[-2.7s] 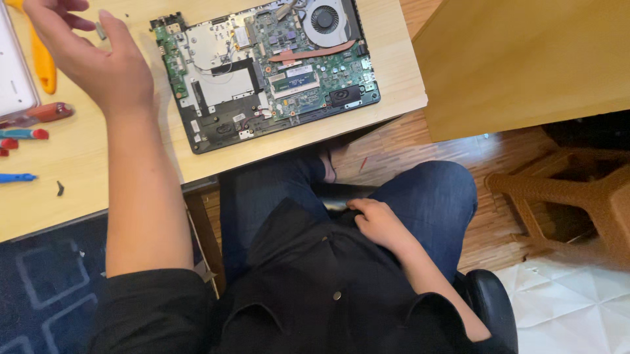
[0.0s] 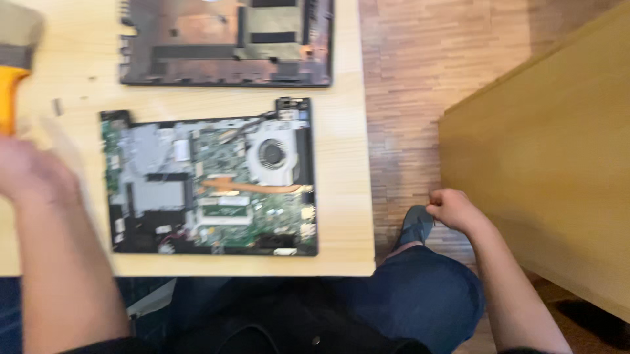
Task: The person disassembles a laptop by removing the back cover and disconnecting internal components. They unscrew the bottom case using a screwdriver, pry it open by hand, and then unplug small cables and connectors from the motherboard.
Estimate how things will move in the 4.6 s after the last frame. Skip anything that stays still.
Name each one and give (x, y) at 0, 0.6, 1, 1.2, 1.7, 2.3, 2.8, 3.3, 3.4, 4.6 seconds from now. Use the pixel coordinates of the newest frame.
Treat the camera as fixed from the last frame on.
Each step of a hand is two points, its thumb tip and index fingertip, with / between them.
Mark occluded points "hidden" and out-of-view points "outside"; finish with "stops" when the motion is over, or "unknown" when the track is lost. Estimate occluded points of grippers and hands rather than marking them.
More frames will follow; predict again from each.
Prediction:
small red screwdriver: hidden (400, 174) (400, 171) (393, 160) (395, 161) (392, 166) (383, 164) stops
left hand: (9, 110)/(3, 136) (127, 96)/(94, 86) (145, 102)/(113, 88) (155, 103)/(124, 90) (158, 100)/(125, 86) (153, 96)/(122, 84) (154, 96)/(123, 84) (152, 97)/(122, 85) (152, 97)/(121, 85) (366, 175)/(367, 164)
right hand: (431, 207)/(433, 209) (403, 174)/(398, 172) (402, 169)/(396, 168) (395, 157)/(388, 159) (396, 159)/(390, 160) (386, 162)/(382, 166) (378, 161)/(386, 151) (385, 157)/(387, 151) (389, 158)/(389, 147) (395, 158)/(391, 156)

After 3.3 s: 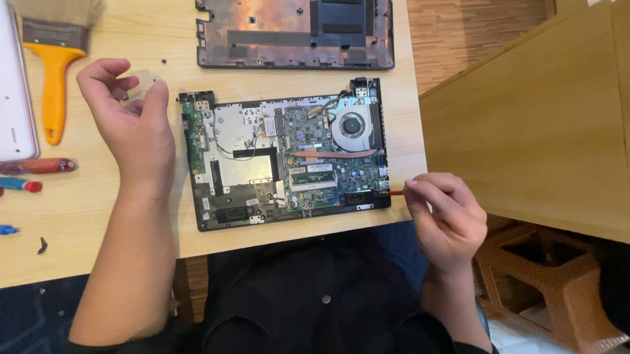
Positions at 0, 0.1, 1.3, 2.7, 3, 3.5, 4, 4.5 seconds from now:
small red screwdriver: (406, 193) (407, 192) (406, 196) (420, 180) (423, 181) stops
left hand: (157, 86)/(124, 69) (157, 86)/(122, 69) (381, 203)/(384, 192) (380, 201)/(377, 199) (376, 198)/(376, 201) (376, 199)/(376, 200) (388, 195)/(378, 197) (396, 206)/(377, 196)
right hand: (406, 190)/(409, 185) (410, 193)/(413, 182) (417, 194)/(413, 191) (449, 169)/(456, 163) (451, 170)/(456, 165) stops

